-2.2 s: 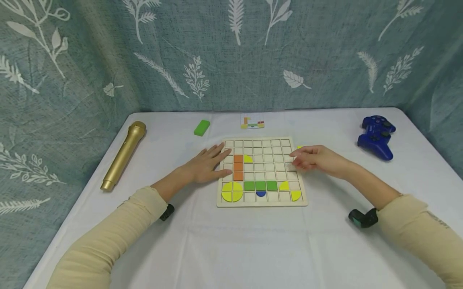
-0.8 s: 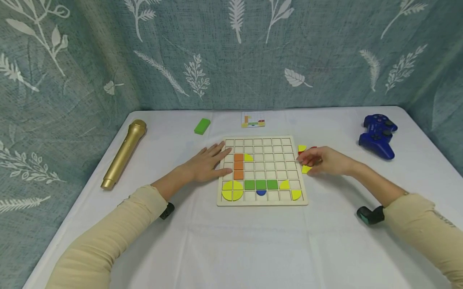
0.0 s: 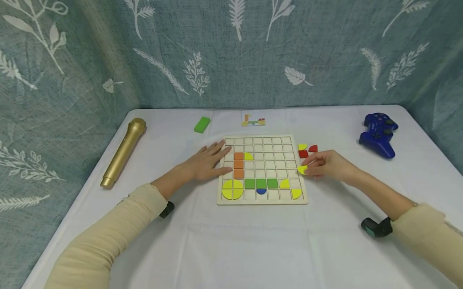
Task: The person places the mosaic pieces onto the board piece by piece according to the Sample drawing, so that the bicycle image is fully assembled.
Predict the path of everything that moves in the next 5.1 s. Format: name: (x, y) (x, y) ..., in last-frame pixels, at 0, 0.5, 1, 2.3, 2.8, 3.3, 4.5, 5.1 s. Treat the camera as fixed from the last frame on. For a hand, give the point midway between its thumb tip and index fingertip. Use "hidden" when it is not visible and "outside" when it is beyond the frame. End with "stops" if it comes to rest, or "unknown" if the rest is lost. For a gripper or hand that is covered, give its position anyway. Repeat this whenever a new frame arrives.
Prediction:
yellow quarter-circle piece: (302, 170) (291, 189) (287, 193) stops
yellow quarter-circle piece: (302, 147) (302, 147) (302, 147) (302, 147) (302, 147) (300, 147) (300, 140) (298, 170)
right hand: (292, 169) (282, 187) (278, 189) (292, 150) (299, 134) (292, 140) (289, 140) (286, 169)

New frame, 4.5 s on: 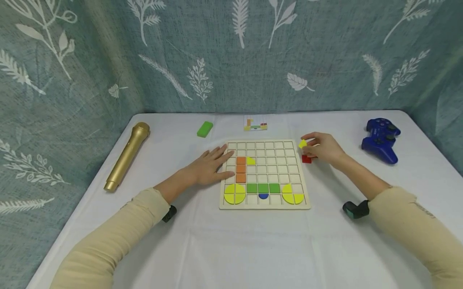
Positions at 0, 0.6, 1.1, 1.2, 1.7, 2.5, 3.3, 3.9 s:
yellow quarter-circle piece: (302, 144) (300, 175) (297, 188) stops
right hand: (291, 145) (288, 173) (286, 184) (286, 184) (289, 176) (302, 151) (302, 153) (296, 154)

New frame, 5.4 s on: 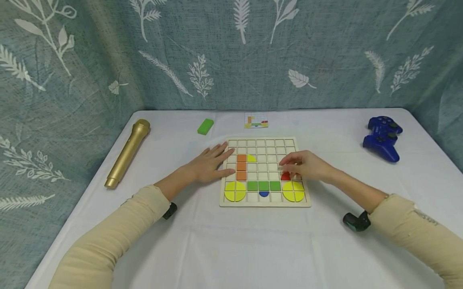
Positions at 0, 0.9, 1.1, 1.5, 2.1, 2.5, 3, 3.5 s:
red square piece: (307, 157) (307, 157) (307, 157) (307, 158) (313, 153) (311, 159) (301, 171) (296, 176)
right hand: (271, 167) (290, 140) (293, 143) (293, 155) (298, 153) (298, 155) (290, 167) (285, 172)

